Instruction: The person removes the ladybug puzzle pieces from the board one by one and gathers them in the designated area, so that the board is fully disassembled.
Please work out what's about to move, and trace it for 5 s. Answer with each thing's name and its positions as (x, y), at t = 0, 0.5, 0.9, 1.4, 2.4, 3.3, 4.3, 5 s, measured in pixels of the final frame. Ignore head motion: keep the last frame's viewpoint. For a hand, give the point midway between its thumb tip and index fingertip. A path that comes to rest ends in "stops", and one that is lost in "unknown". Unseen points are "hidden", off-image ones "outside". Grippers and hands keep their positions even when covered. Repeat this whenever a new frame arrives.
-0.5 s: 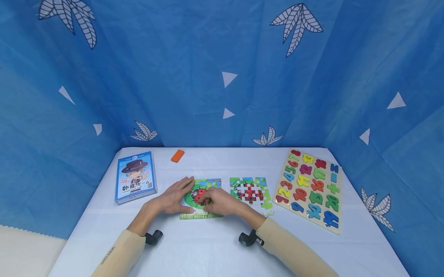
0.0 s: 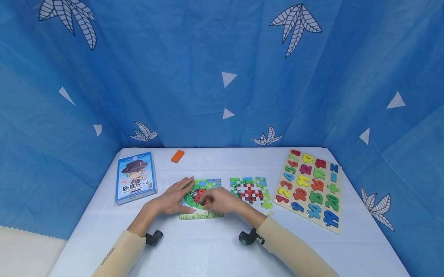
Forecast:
green jigsaw piece with grass edge: (202, 211) (217, 207) (237, 206) (249, 209) (252, 210) stops
right hand: (200, 208) (217, 204) (237, 203) (251, 206) (251, 207) (248, 206) (192, 210) (188, 208)

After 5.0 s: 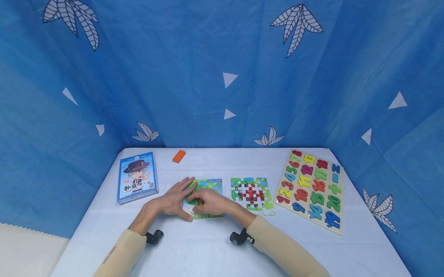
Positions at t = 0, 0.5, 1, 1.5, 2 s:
green corner jigsaw piece: (190, 211) (197, 210) (200, 206) (221, 204) (237, 210)
right hand: (189, 208) (192, 207) (196, 203) (218, 199) (235, 204)

